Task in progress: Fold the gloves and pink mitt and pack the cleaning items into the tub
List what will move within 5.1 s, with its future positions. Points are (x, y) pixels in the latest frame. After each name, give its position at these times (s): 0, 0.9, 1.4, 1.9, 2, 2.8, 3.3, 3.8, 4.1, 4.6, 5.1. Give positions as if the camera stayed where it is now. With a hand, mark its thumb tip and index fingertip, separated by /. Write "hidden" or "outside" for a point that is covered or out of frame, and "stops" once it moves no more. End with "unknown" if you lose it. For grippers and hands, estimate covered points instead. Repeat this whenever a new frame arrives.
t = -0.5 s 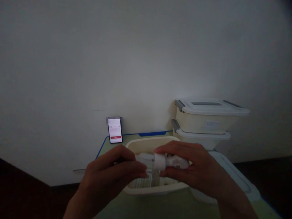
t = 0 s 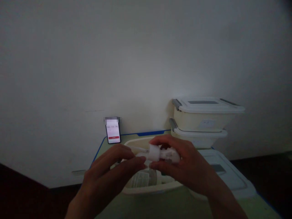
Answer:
white spray nozzle with clear tube: (155, 153) (154, 160) (159, 154) (163, 158) (162, 157) (158, 152) (157, 149) (159, 148) (169, 153) (160, 159) (158, 158)
left hand: (137, 166)/(143, 164) (135, 172)/(143, 158) (116, 176)/(136, 151) (143, 200)/(150, 155) (139, 184)/(148, 154) (135, 166)/(144, 147) (130, 163)/(137, 142) (140, 158)/(139, 142) (136, 159)/(141, 163) (130, 163)/(143, 164) (137, 174)/(145, 170)
right hand: (151, 168)/(150, 146) (151, 177)/(149, 154) (156, 169)/(154, 147) (160, 176)/(157, 153) (160, 174)/(157, 152) (155, 165)/(154, 146) (154, 161)/(154, 143) (157, 161)/(155, 143) (171, 171)/(165, 146) (162, 174)/(155, 152) (160, 169)/(153, 152)

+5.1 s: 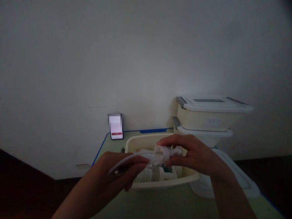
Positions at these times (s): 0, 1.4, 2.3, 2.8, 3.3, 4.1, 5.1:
white spray nozzle with clear tube: (162, 154) (155, 156) (168, 151) hidden hidden hidden (166, 152)
left hand: (141, 168)/(149, 165) (150, 176)/(144, 147) (140, 146)/(143, 142) (140, 150)/(144, 144) (145, 153)/(148, 155) (150, 159)/(148, 163) (150, 159)/(149, 159)
right hand: (164, 165)/(157, 147) (151, 158)/(150, 160) (163, 155)/(167, 156) (157, 151)/(156, 147) (166, 158)/(162, 154) (158, 161)/(155, 164) (168, 155)/(171, 155)

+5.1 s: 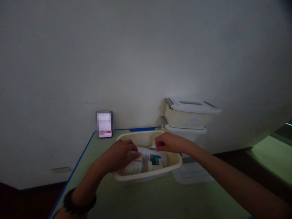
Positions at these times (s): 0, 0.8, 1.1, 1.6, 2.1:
white tub lid with grey handle: (192, 167) (194, 165) (198, 168) (203, 156) (165, 153)
left hand: (140, 154)/(139, 155) (141, 153)/(138, 155) (141, 153)/(137, 156) (140, 154)/(136, 156) (129, 141)/(138, 125)
right hand: (156, 150)/(158, 150) (181, 162)/(179, 157) (194, 166)/(186, 160) (212, 158)/(201, 152) (164, 146)/(154, 140)

